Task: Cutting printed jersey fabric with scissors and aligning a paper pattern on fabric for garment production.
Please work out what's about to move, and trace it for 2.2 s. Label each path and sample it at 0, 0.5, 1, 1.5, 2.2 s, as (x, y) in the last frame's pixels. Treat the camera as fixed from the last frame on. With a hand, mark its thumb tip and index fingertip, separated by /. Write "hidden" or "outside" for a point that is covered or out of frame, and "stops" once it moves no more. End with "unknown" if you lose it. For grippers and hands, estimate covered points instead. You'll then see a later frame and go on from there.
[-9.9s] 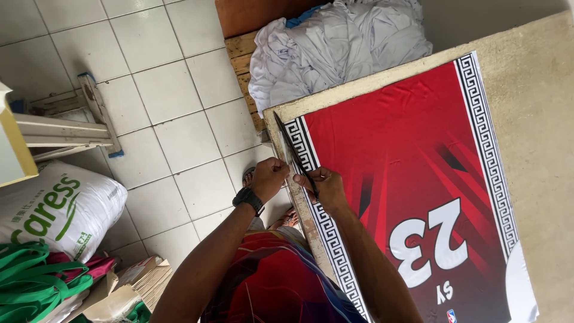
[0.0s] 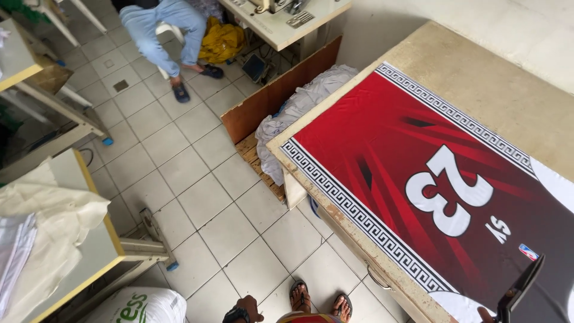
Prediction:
left hand: (264, 318)/(256, 314) (271, 291)/(270, 294) (341, 312)/(338, 314) outside outside

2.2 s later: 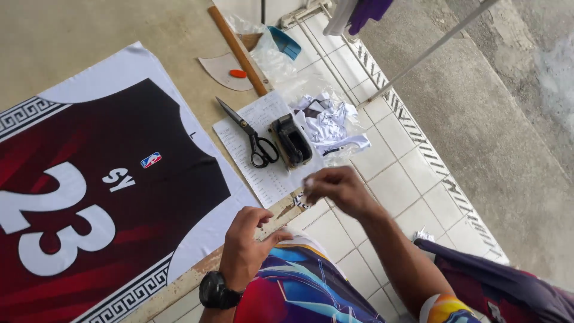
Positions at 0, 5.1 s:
left hand: (291, 237)/(272, 218) outside
right hand: (309, 186)/(304, 189) (224, 219)/(230, 210)

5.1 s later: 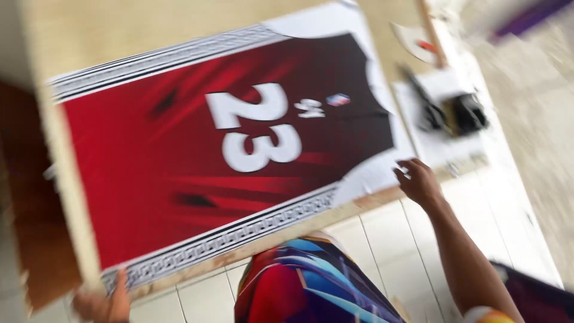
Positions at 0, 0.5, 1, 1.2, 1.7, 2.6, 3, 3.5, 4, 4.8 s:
red printed number 23 jersey fabric: (233, 144) (229, 145) (264, 129) (260, 127) (237, 138) (250, 181) (243, 153) (247, 167) (245, 171) (247, 165)
right hand: (395, 168)/(396, 163) (407, 188)/(397, 186) (405, 180)/(403, 179) (415, 182)/(402, 182) (401, 182)/(399, 181) (462, 199)/(454, 195) (428, 97)/(428, 98) (354, 50)/(357, 51) (360, 53)/(363, 54) (355, 42)/(358, 42)

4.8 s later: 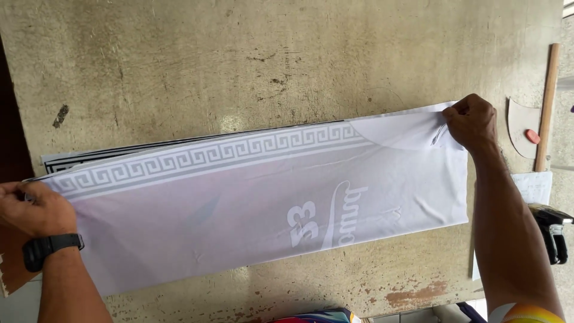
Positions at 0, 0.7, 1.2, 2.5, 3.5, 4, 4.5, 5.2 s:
red printed number 23 jersey fabric: (265, 193) (278, 191) (279, 189) (259, 198) (317, 201) (310, 200) (318, 187) (343, 182)
left hand: (23, 185)/(27, 186) (23, 190)/(20, 187) (43, 178)/(23, 166) (79, 198)/(59, 191) (412, 251)/(402, 220) (411, 247)/(407, 220) (412, 246)/(409, 218) (411, 245)/(404, 216)
right hand: (449, 113)/(451, 114) (432, 110)/(440, 110) (433, 107)/(440, 105) (472, 126)/(470, 125) (454, 231)/(455, 218) (440, 142)/(443, 135) (423, 132)/(433, 119) (433, 138)/(444, 135)

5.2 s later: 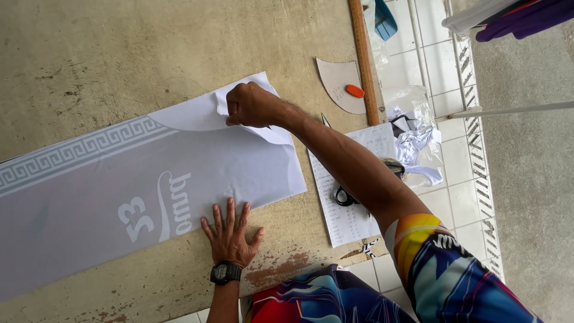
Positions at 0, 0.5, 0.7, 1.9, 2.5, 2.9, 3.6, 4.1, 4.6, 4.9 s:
red printed number 23 jersey fabric: (121, 184) (123, 184) (120, 186) (113, 184) (113, 183) (115, 186) (119, 180) (102, 199) (145, 174) (145, 174)
left hand: (263, 230)/(246, 203) (263, 230)/(247, 203) (263, 230)/(247, 203) (261, 233)/(246, 209) (261, 233)/(246, 209) (262, 233)/(246, 208) (263, 232)/(247, 208) (264, 234)/(247, 208) (247, 250)/(235, 225) (104, 258)/(68, 259)
right hand: (230, 124)/(239, 118) (230, 114)/(240, 111) (242, 91)/(249, 91) (288, 184)/(291, 184) (289, 185)/(292, 184) (290, 180)/(297, 178) (295, 178)/(299, 176) (296, 167)/(295, 162) (267, 154)/(263, 146) (268, 202)/(265, 191)

